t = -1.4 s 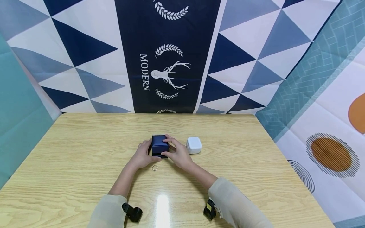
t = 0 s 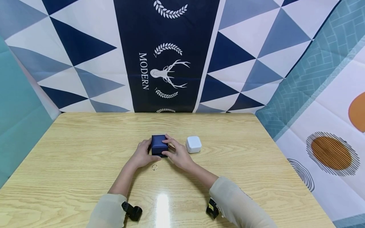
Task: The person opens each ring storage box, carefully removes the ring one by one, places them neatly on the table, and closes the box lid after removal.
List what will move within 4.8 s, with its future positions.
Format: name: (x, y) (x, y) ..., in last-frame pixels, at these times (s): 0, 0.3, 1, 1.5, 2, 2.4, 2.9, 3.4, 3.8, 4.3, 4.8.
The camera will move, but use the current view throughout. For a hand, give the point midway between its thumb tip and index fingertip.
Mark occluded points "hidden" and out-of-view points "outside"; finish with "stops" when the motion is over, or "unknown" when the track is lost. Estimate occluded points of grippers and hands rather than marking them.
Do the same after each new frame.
right hand: (169, 148) (169, 148) (168, 147) (170, 146) (170, 146) (170, 146) (170, 146) (173, 145) (176, 144) (179, 142) (189, 134)

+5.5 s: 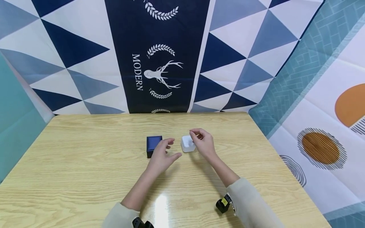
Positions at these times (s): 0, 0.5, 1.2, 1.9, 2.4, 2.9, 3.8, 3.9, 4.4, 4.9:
left hand: (184, 147) (190, 148) (190, 146) (190, 145) stops
right hand: (196, 132) (199, 135) (199, 138) (196, 141) stops

